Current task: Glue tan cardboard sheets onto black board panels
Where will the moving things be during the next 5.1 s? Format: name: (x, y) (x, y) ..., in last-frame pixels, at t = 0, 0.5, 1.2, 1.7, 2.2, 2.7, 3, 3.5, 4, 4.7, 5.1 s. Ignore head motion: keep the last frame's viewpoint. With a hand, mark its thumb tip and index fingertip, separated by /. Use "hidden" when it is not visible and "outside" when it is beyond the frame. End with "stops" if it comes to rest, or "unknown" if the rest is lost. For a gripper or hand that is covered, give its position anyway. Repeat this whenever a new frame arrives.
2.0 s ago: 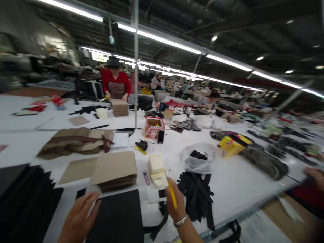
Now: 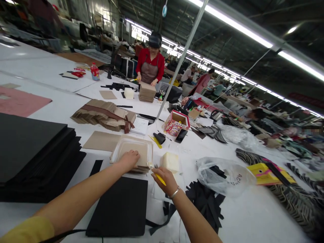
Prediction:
yellow-handled glue brush: (157, 175) (171, 186) (164, 208) (153, 208) (149, 204) (150, 204) (150, 204) (147, 201) (135, 193) (127, 181) (157, 190)
tan cardboard sheet: (133, 151) (133, 143) (128, 197) (123, 200) stops
left hand: (136, 165)/(138, 160) (122, 159)/(123, 157) (98, 200)/(102, 198) (101, 198)/(101, 202) (101, 197)/(100, 201) (102, 198)/(100, 202) (102, 197)/(100, 201) (99, 197)/(97, 200) (125, 202)/(127, 185) (116, 221)/(122, 205) (115, 220)/(123, 207)
right hand: (154, 174)/(151, 170) (166, 179)/(164, 175) (154, 205)/(159, 203) (146, 205)/(149, 206) (144, 202)/(147, 204) (146, 203)/(147, 203) (146, 203)/(147, 202) (144, 202)/(147, 199) (131, 196)/(129, 193) (125, 177)/(123, 182) (155, 184)/(154, 187)

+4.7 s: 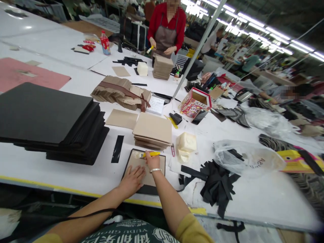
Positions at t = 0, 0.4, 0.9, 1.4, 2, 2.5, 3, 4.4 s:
yellow-handled glue brush: (150, 155) (177, 164) (175, 189) (190, 179) (191, 181) (180, 177) (198, 176) (148, 154)
black fabric strip: hidden hidden (169, 188) (182, 174) (162, 170) (167, 171) (162, 171) (149, 176)
black fabric strip: hidden hidden hidden hidden (175, 168) (173, 168) (185, 172) (185, 172)
left hand: (142, 184)/(146, 173) (141, 183)/(147, 174) (144, 181)/(147, 172) (172, 177)/(173, 164) (156, 167)/(155, 170) (165, 170)/(164, 170) (157, 168)/(154, 169) (140, 172)/(142, 173)
right hand: (148, 151)/(146, 155) (176, 160)/(174, 162) (172, 191)/(172, 187) (186, 177)/(186, 174) (191, 184)/(187, 180) (176, 177)/(178, 170) (195, 178)/(192, 175) (147, 151)/(146, 153)

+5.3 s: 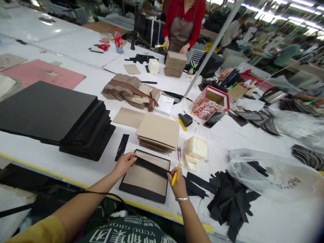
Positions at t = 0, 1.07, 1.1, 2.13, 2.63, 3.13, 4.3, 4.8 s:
yellow-handled glue brush: (176, 173) (174, 164) (174, 164) (163, 175) (162, 183) (174, 196) (203, 171) (207, 176)
black board panel: (45, 110) (45, 110) (45, 110) (47, 109) (81, 135) (118, 163) (146, 178) (146, 178)
black fabric strip: (152, 167) (152, 159) (151, 159) (150, 160) (150, 160) (150, 160) hidden hidden
left hand: (137, 158)/(137, 156) (138, 154)/(137, 151) (138, 154)/(136, 151) (33, 106)/outside unknown
right hand: (168, 174)/(172, 173) (168, 162)/(172, 161) (168, 162)/(172, 161) (156, 177)/(158, 169) (158, 181)/(158, 174) (165, 195)/(169, 185) (199, 168)/(196, 167) (203, 174)/(199, 172)

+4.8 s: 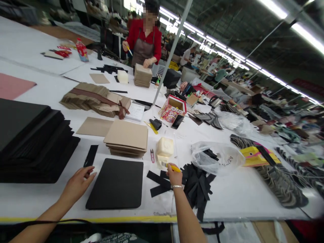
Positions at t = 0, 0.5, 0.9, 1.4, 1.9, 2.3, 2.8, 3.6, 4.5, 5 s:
yellow-handled glue brush: (173, 167) (152, 138) (120, 124) (157, 125) (152, 158) (153, 160) (154, 166) (147, 181) (146, 178) (145, 177)
tan cardboard sheet: (127, 135) (127, 135) (127, 135) (127, 135) (127, 135) (123, 128) (117, 153) (119, 180) (119, 178) (120, 178)
left hand: (97, 174)/(95, 169) (130, 157)/(134, 145) (133, 157)/(135, 144) (132, 149)/(135, 144) (131, 147)/(132, 144) (113, 140)/(112, 137) (93, 161)/(93, 148) (96, 180)/(96, 184) (98, 180)/(97, 183) (98, 177)/(97, 181)
right hand: (169, 166)/(167, 166) (141, 134)/(139, 134) (117, 122)/(118, 124) (153, 123)/(152, 125) (150, 157)/(148, 153) (149, 157)/(150, 155) (146, 164)/(150, 163) (141, 180)/(144, 181) (142, 178)/(143, 176) (141, 176)/(143, 174)

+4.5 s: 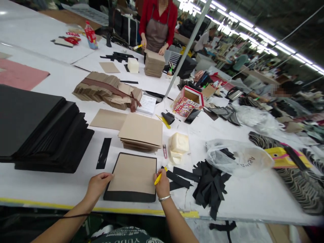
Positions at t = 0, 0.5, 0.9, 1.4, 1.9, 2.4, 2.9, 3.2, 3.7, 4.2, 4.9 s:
yellow-handled glue brush: (160, 175) (160, 174) (159, 173) (152, 166) (145, 159) (180, 178) (170, 179) (166, 177) (165, 183) (158, 182) (160, 159)
black fabric strip: (177, 179) (177, 179) (177, 179) (177, 179) (177, 179) (177, 179) (177, 180) (178, 183) (155, 182) (135, 178) (136, 158)
left hand: (113, 174)/(112, 177) (113, 171)/(112, 175) (110, 171)/(109, 170) (127, 184)/(131, 173) (127, 185)/(131, 174) (127, 184)/(131, 175) (128, 185)/(132, 175) (127, 185)/(132, 175) (151, 182)/(150, 166) (123, 167)/(122, 167) (121, 157)/(120, 161)

